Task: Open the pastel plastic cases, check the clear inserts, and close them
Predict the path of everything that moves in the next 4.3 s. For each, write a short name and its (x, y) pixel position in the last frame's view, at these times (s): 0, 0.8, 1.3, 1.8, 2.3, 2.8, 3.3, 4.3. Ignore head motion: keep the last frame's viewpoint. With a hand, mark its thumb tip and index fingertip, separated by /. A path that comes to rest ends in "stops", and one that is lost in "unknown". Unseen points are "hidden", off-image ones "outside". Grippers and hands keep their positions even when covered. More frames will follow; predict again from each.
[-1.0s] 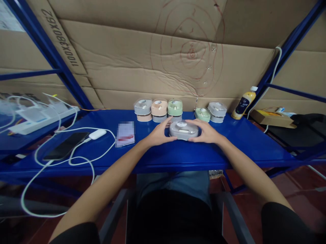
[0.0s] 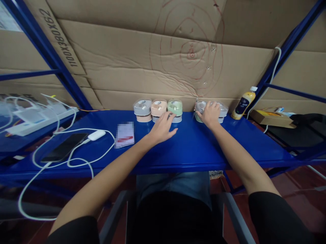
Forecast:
green plastic case: (175, 108) (183, 112) (184, 136) (178, 137) (179, 132) (168, 126) (181, 136) (180, 138)
clear plastic lid: (175, 106) (183, 109) (185, 130) (184, 127) (198, 124) (198, 127) (198, 123) (182, 134)
left hand: (176, 128)/(177, 115) (178, 120)/(187, 111) (175, 141)/(186, 131) (175, 147)/(178, 121) (177, 137)/(178, 134) (169, 132)/(166, 129) (180, 145)/(180, 131) (181, 149)/(175, 121)
right hand: (197, 110)/(209, 103) (205, 104)/(207, 103) (187, 144)/(180, 124) (182, 137)/(182, 120) (195, 131)/(196, 124) (197, 137)/(197, 124) (194, 131)/(197, 120) (177, 147)/(178, 127)

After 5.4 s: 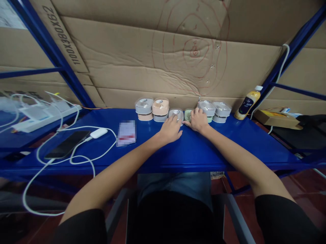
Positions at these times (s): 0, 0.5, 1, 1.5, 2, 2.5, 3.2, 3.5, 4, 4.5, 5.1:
grey plastic case: (176, 116) (176, 114) (176, 131) (179, 135) (180, 133) (169, 126) (182, 134) (183, 136) (183, 135) (183, 136) (180, 136)
clear plastic lid: (176, 113) (176, 111) (176, 128) (181, 131) (205, 120) (199, 125) (199, 123) (187, 129) (184, 132) (184, 133) (180, 133)
left hand: (181, 131)/(181, 122) (181, 126)/(183, 113) (181, 139)/(173, 125) (178, 145)/(176, 119) (177, 138)/(178, 136) (168, 133)/(164, 131) (180, 144)/(179, 126) (181, 146)/(179, 122) (183, 148)/(178, 118) (183, 149)/(180, 123) (176, 149)/(175, 127)
right hand: (180, 121)/(191, 113) (190, 120)/(190, 114) (189, 118)/(190, 113) (180, 141)/(177, 124) (200, 119)/(200, 119) (198, 132)/(198, 125) (195, 132)/(194, 118) (189, 141)/(185, 122) (184, 144)/(177, 125) (184, 145)/(176, 127) (184, 144)/(181, 123)

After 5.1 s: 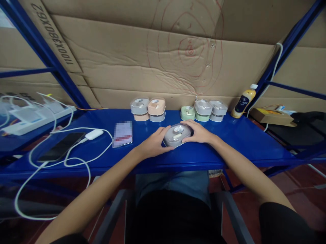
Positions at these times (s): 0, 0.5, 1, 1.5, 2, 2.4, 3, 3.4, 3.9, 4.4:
grey plastic case: (177, 136) (173, 130) (175, 124) (188, 106) stops
peach plastic case: (156, 107) (156, 107) (156, 107) (156, 107) (156, 107) (159, 106) (162, 106) (183, 136) (180, 138) (174, 127)
clear plastic lid: (177, 133) (173, 127) (175, 121) (188, 103) stops
clear plastic lid: (156, 104) (156, 104) (156, 104) (156, 104) (156, 104) (159, 102) (162, 103) (184, 131) (186, 124) (202, 118)
left hand: (173, 148)/(172, 127) (175, 142)/(169, 126) (176, 135)/(170, 117) (194, 111)/(185, 102) (183, 110)/(176, 101) (167, 113)/(159, 102) (166, 114)/(164, 103) (177, 145)/(187, 131) (179, 147)/(177, 122) (170, 133)/(172, 132)
right hand: (181, 144)/(178, 122) (186, 127)/(186, 121) (200, 113)/(200, 113) (213, 105)/(211, 109) (210, 106)/(208, 112) (207, 108)/(206, 114) (206, 109)/(205, 114) (187, 140)/(184, 117) (186, 133)/(184, 118) (196, 122)/(198, 116)

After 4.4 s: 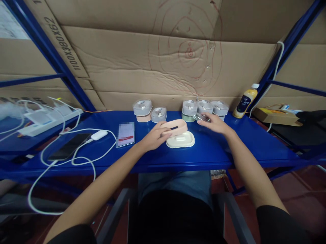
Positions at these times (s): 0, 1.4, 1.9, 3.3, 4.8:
peach plastic case: (174, 127) (184, 138) (180, 138) (173, 120) (174, 114)
grey plastic case: (158, 115) (158, 115) (158, 115) (158, 115) (181, 136)
clear plastic lid: (203, 118) (186, 132) (181, 135) (173, 116) (174, 111)
clear plastic lid: (158, 112) (158, 112) (158, 112) (158, 112) (183, 132)
left hand: (171, 134)/(173, 132) (180, 151)/(176, 121) (181, 151)/(175, 125) (180, 128)/(172, 120) (179, 149)/(182, 124)
right hand: (196, 122)/(199, 116) (185, 145)/(179, 126) (181, 150)/(174, 130) (194, 117)/(195, 121) (184, 143)/(180, 121)

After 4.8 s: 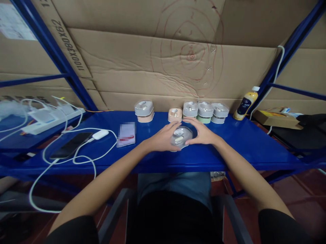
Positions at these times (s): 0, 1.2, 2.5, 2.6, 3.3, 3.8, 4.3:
grey plastic case: (181, 137) (168, 124) (183, 135) (183, 135) (182, 137) (162, 133) (162, 124)
clear plastic lid: (183, 133) (199, 127) (184, 130) (184, 130) (183, 134) (162, 130) (162, 122)
left hand: (180, 150)/(183, 125) (169, 129)/(167, 126) (183, 145)/(179, 120) (183, 146)/(178, 120) (183, 149)/(180, 124) (166, 144)/(153, 127) (164, 134)/(156, 118)
right hand: (185, 144)/(181, 122) (196, 133)/(197, 122) (183, 142)/(180, 122) (182, 142)/(179, 122) (181, 146)/(176, 129) (196, 117)/(191, 121) (195, 118)/(192, 125)

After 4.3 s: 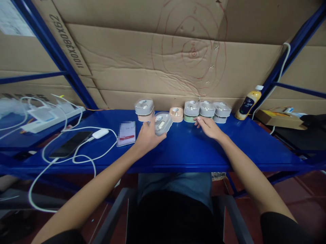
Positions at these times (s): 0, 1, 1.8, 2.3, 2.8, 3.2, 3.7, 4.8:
grey plastic case: (162, 123) (176, 108) stops
grey plastic case: (144, 107) (144, 107) (181, 124) (185, 137) (175, 124) (164, 127) (187, 137) (181, 139)
clear plastic lid: (162, 121) (176, 105) stops
clear plastic lid: (144, 104) (144, 104) (181, 121) (188, 128) (203, 121) (202, 126) (202, 121) (182, 136)
left hand: (165, 133)/(156, 117) (169, 104)/(156, 98) (178, 133)/(178, 113) (183, 150)/(185, 124) (172, 132)/(173, 129) (164, 134)/(163, 128) (184, 147)/(184, 129) (181, 151)/(179, 128)
right hand: (197, 117)/(194, 125) (197, 118)/(194, 125) (189, 132)/(190, 113) (189, 138)/(187, 118) (198, 125)/(200, 118) (199, 133)/(201, 121) (194, 129)/(196, 113) (181, 147)/(177, 129)

